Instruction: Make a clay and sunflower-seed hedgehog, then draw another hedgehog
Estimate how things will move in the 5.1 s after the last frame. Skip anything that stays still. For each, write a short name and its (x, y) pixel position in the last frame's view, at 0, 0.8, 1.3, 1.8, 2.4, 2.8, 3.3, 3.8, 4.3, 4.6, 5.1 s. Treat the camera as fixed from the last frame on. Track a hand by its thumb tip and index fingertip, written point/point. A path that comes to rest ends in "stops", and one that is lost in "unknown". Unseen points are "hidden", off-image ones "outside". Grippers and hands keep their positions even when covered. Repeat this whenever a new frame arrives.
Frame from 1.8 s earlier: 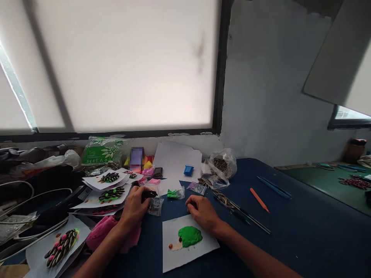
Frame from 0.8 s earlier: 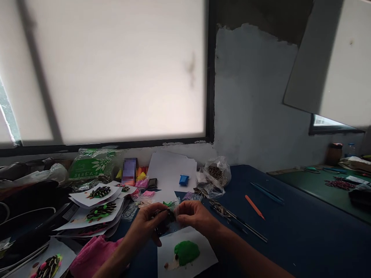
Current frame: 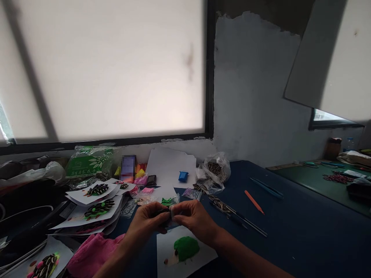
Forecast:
small plastic bag of black clay: (169, 218) (168, 215) (155, 210) (163, 230) (161, 235) (162, 235) (161, 234) (163, 237) (163, 237) (162, 235) (163, 231)
left hand: (173, 212)/(170, 213) (173, 211)/(169, 210) (158, 210)/(160, 204) (176, 206)/(177, 224) (173, 207)/(174, 218) (175, 210)/(177, 219) (174, 211)/(166, 220) (178, 219)/(177, 224) (178, 219)/(178, 225) (176, 215)/(175, 227) (168, 208)/(169, 209)
right hand: (170, 218)/(167, 221) (173, 217)/(169, 218) (176, 202)/(175, 204) (168, 211)/(172, 207) (168, 213)/(169, 212) (167, 213)/(170, 211) (176, 206)/(174, 211) (170, 214)/(168, 220) (170, 212)/(167, 216) (169, 215)/(165, 217) (171, 204)/(172, 210)

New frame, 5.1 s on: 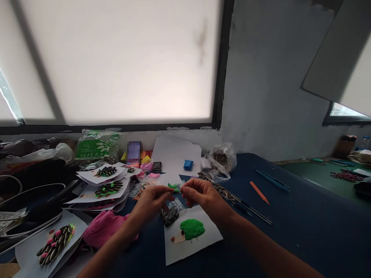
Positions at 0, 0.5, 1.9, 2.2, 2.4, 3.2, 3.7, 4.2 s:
small plastic bag of black clay: (171, 213) (174, 215) hidden hidden hidden (173, 199) stops
left hand: (177, 192)/(176, 193) (186, 200)/(184, 209) (174, 205)/(177, 209) stops
right hand: (181, 188)/(182, 194) (181, 192)/(182, 197) (192, 238)/(195, 243) (195, 233)/(194, 239) (194, 237)/(194, 244) (193, 239)/(191, 247) (201, 245)/(189, 245) (205, 246)/(192, 247)

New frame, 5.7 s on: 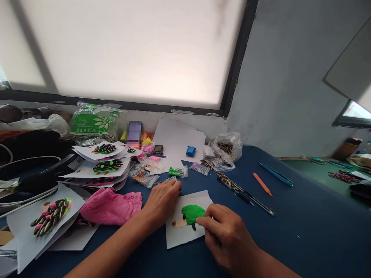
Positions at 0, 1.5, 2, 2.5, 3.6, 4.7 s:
small black clay piece: hidden (203, 216) (202, 216) (202, 218) (204, 224) (204, 227)
left hand: (176, 189)/(178, 193) (189, 187)/(182, 195) (190, 186)/(182, 195) (185, 193)/(179, 200) stops
right hand: (209, 224)/(195, 223) (205, 218)/(202, 223) (205, 215)/(203, 222) (206, 217)/(204, 221) (206, 221)/(206, 229) (212, 229)/(203, 231)

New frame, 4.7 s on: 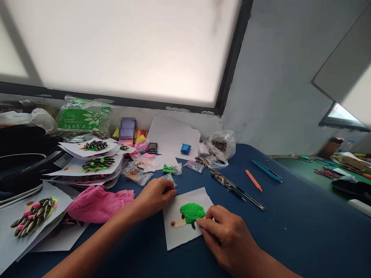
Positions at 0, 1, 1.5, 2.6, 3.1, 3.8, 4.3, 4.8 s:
small plastic bag of black clay: (169, 179) (169, 179) (169, 179) (169, 179) (169, 179) (170, 182) (177, 183) (181, 185)
left hand: (177, 191)/(173, 199) (177, 191)/(173, 199) (177, 191)/(173, 199) (187, 182)/(180, 193) (169, 171)/(168, 176) (168, 184)/(176, 172) (175, 186)/(183, 174) (186, 182)/(179, 191)
right hand: (205, 224)/(196, 227) (211, 226)/(200, 228) (212, 227)/(200, 228) (186, 186)/(181, 186) (187, 174)/(185, 179) (191, 182)/(189, 181) (188, 182)/(185, 184) (184, 186)/(184, 188)

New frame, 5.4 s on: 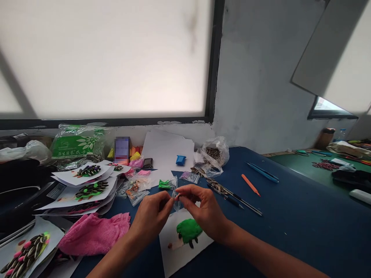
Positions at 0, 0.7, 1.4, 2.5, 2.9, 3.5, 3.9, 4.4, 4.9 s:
small plastic bag of black clay: (175, 200) (176, 198) (173, 205) (156, 206) (151, 207) (141, 205) stops
paper with green clay hedgehog: (187, 236) (187, 236) (187, 236) (187, 236) (187, 236) (187, 236) (185, 232) (181, 229) (182, 228)
left hand: (176, 198)/(169, 212) (178, 199)/(174, 213) (173, 190)/(172, 186) (165, 195)/(163, 194) (151, 197)/(158, 191) (167, 212)/(164, 218) (164, 210)/(164, 216) (168, 206)/(178, 207) (181, 249)/(190, 216)
right hand: (180, 197)/(173, 196) (179, 202)/(181, 198) (175, 203)/(183, 208) (184, 198)/(180, 201) (193, 202)/(190, 202) (194, 201)/(192, 202) (193, 201)/(190, 202) (204, 224)/(189, 228) (202, 231)/(189, 238)

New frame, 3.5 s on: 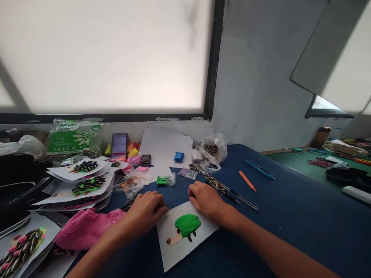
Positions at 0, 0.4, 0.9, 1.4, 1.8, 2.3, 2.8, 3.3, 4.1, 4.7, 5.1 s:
paper with green clay hedgehog: (185, 231) (183, 227) (179, 224) stops
left hand: (166, 207)/(162, 213) (162, 206)/(162, 212) (166, 202)/(176, 203) (179, 243)/(188, 211) (179, 244)/(188, 212) (178, 245)/(187, 220) (179, 245)/(189, 206) (178, 245)/(189, 207) (178, 244)/(189, 207) (158, 201)/(165, 198) (155, 207)/(159, 209)
right hand: (192, 197)/(190, 198) (191, 197)/(188, 198) (201, 219)/(187, 222) (200, 226)/(187, 232) (201, 231)/(187, 234) (202, 233)/(187, 235) (204, 228)/(191, 231) (202, 230)/(188, 234) (202, 236)/(184, 235) (201, 209)/(194, 211) (200, 205)/(191, 197)

